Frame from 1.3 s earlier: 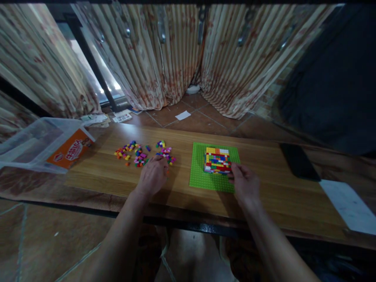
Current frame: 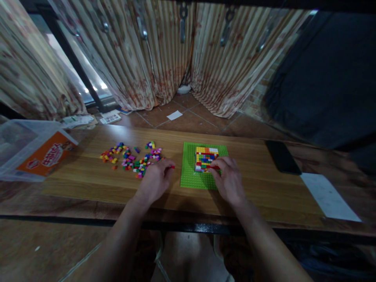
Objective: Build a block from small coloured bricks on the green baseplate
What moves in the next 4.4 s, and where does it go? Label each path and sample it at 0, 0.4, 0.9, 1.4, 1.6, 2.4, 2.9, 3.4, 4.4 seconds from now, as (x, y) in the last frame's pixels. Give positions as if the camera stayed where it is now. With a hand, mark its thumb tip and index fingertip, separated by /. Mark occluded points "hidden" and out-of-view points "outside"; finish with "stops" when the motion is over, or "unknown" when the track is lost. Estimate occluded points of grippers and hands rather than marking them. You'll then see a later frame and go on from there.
small red brick: (173, 168) (198, 166) (199, 166) hidden hidden hidden hidden hidden hidden
left hand: (171, 168)/(176, 169) (195, 167)/(200, 166) (197, 167)/(200, 165) unknown
right hand: (210, 167)/(210, 169) (211, 167)/(209, 168) (212, 168)/(209, 168) (212, 168)/(209, 167) (204, 170)/(200, 169) (224, 163)/(222, 163) (229, 164)/(226, 164) (229, 164)/(225, 164) (222, 171)/(217, 163)

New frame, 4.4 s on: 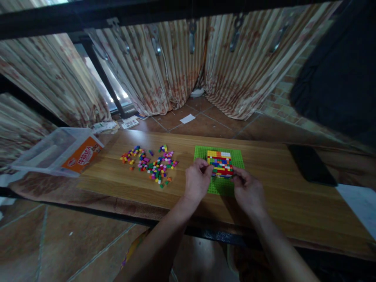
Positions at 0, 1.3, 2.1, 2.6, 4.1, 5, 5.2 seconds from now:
left hand: (211, 167)/(209, 168) (154, 165)/(158, 164) (162, 162)/(166, 159) (187, 161)/(190, 164) (209, 166)/(207, 164) (208, 166)/(213, 159) (208, 166)/(213, 160)

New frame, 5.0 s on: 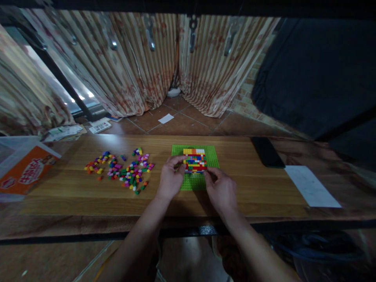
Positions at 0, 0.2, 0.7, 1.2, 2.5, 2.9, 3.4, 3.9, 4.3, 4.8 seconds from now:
left hand: (184, 165)/(189, 158) (184, 165)/(189, 159) (185, 165)/(189, 160) (184, 165)/(189, 160) (187, 165)/(188, 165) (180, 163)/(183, 167) (179, 166)/(183, 169) (172, 165)/(176, 164) (118, 158)/(123, 157) (43, 178)/(49, 176)
right hand: (207, 172)/(205, 170) (203, 172)/(199, 167) (195, 169)/(192, 170) (194, 169)/(194, 171) (206, 166)/(202, 169) (206, 162)/(202, 164) (203, 165)/(202, 168) (207, 161)/(208, 158) (158, 183)/(153, 176) (127, 157)/(128, 155)

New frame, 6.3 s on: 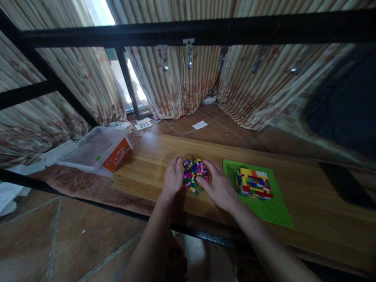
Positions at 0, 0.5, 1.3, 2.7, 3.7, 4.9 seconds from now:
small yellow brick: hidden hidden hidden (242, 175) (209, 180) (209, 180)
left hand: (179, 159)/(184, 157) (160, 151)/(170, 153) (175, 152)/(176, 155) (242, 172)/(233, 171) (188, 162)/(184, 161) (198, 165)/(193, 163)
right hand: (197, 177)/(200, 162) (184, 184)/(199, 162) (202, 161)/(195, 162) (241, 178)/(238, 174) (213, 172)/(206, 171) (211, 171)/(206, 174)

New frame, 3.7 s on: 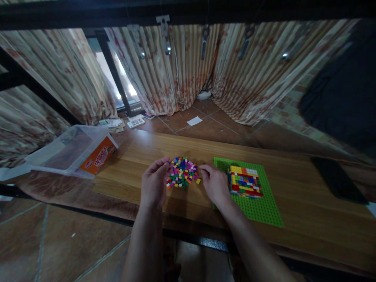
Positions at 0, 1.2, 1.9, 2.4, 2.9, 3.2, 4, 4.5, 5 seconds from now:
left hand: (173, 163)/(169, 161) (183, 165)/(179, 163) (191, 165)/(188, 163) (208, 162)/(210, 158) (231, 164)/(235, 157) (232, 165)/(233, 153) (235, 166)/(235, 162) (235, 163)/(234, 159) (234, 164)/(233, 160)
right hand: (202, 171)/(196, 171) (200, 171)/(195, 174) (201, 177)/(197, 178) (234, 161)/(229, 163) (241, 164)/(236, 165) (239, 165)/(234, 166) stops

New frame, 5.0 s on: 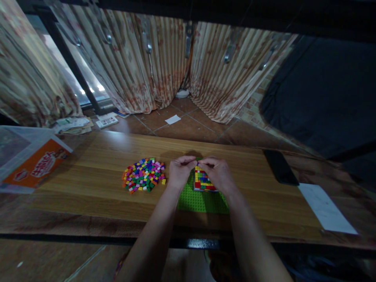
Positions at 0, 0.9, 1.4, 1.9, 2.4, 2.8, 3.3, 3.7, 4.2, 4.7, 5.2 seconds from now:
small purple brick: hidden hidden hidden hidden hidden hidden (165, 170) (172, 169) (202, 164) (198, 165) (198, 166)
left hand: (197, 162)/(196, 158) (169, 153)/(168, 154) (141, 159)/(140, 159) (143, 166)/(146, 163) (145, 168)/(148, 166) (145, 168)/(149, 165) (150, 184)/(157, 182) (156, 181)/(156, 180) (161, 176)/(164, 176) (181, 175)/(179, 174) (187, 170)/(188, 169)
right hand: (199, 163)/(195, 165) (218, 154)/(213, 152) (168, 179)/(163, 179) (165, 168)/(158, 169) (169, 169)/(162, 168) (168, 170)/(165, 172) (169, 171)/(165, 173) (176, 171)/(172, 172) (204, 165)/(202, 166) (201, 166)/(199, 167) (201, 166)/(197, 168)

